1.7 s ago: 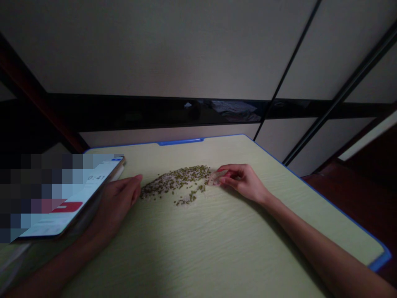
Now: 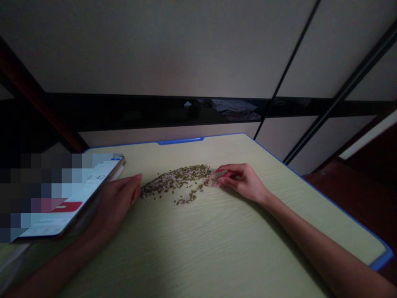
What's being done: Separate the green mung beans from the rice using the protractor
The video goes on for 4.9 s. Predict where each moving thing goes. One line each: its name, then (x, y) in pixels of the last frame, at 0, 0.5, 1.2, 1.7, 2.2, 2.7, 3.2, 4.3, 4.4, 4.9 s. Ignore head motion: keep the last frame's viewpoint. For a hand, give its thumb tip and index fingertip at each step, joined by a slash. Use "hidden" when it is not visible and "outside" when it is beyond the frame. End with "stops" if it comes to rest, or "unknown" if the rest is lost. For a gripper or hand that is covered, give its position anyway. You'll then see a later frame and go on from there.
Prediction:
clear pink plastic protractor: (215, 178) (214, 177) (213, 177) (213, 177) (212, 182) (211, 187) (212, 180) (210, 187) stops
right hand: (219, 181)/(213, 175) (218, 179)/(212, 173) (217, 181)/(210, 174) (217, 181)/(211, 173) (216, 184)/(210, 179) (215, 189)/(209, 183) (217, 183)/(211, 177) (215, 189)/(208, 183) (214, 188)/(207, 182) (218, 185)/(211, 180)

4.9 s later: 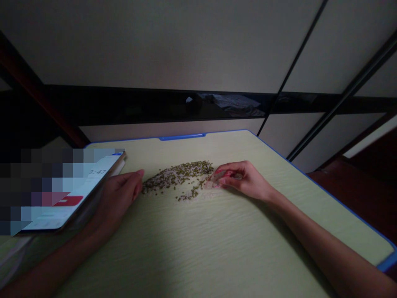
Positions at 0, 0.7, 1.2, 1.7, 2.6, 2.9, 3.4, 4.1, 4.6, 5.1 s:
clear pink plastic protractor: (213, 181) (211, 180) (210, 181) (211, 179) (209, 180) (208, 181) (206, 180) (207, 181) (207, 185) (210, 190)
right hand: (220, 182)/(213, 177) (217, 182)/(211, 176) (216, 184)/(210, 178) (217, 182)/(210, 176) (214, 182)/(207, 174) (214, 182)/(206, 176) (211, 183)/(204, 175) (211, 185)/(203, 179) (212, 187)/(205, 180) (214, 192)/(207, 185)

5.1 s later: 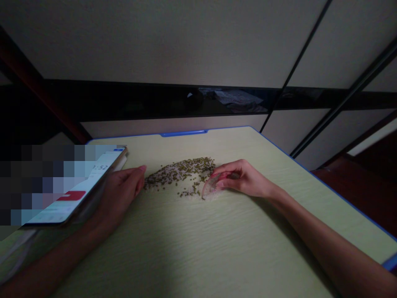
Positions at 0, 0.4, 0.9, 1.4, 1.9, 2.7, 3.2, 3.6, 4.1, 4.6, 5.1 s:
clear pink plastic protractor: (212, 186) (214, 189) (213, 190) (213, 191) (211, 186) (209, 184) (209, 182) (208, 182) stops
right hand: (216, 188)/(209, 181) (219, 190)/(212, 185) (218, 191)/(211, 186) (217, 193)/(210, 188) (216, 189)/(208, 182) (214, 186)/(207, 179) (214, 184)/(207, 177) (213, 183)/(206, 177) stops

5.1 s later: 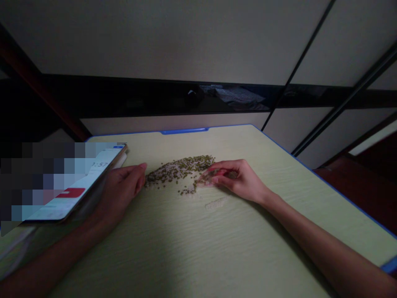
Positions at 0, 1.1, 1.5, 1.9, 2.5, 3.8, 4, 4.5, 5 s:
clear pink plastic protractor: (207, 178) (207, 183) (207, 181) (204, 184) stops
right hand: (214, 180)/(205, 173) (210, 183)/(203, 179) (211, 183)/(205, 177) (210, 185)/(203, 179) (212, 189)/(204, 183) (210, 189)/(202, 182) (210, 192)/(202, 186) (211, 187)/(202, 181) (208, 187)/(200, 180)

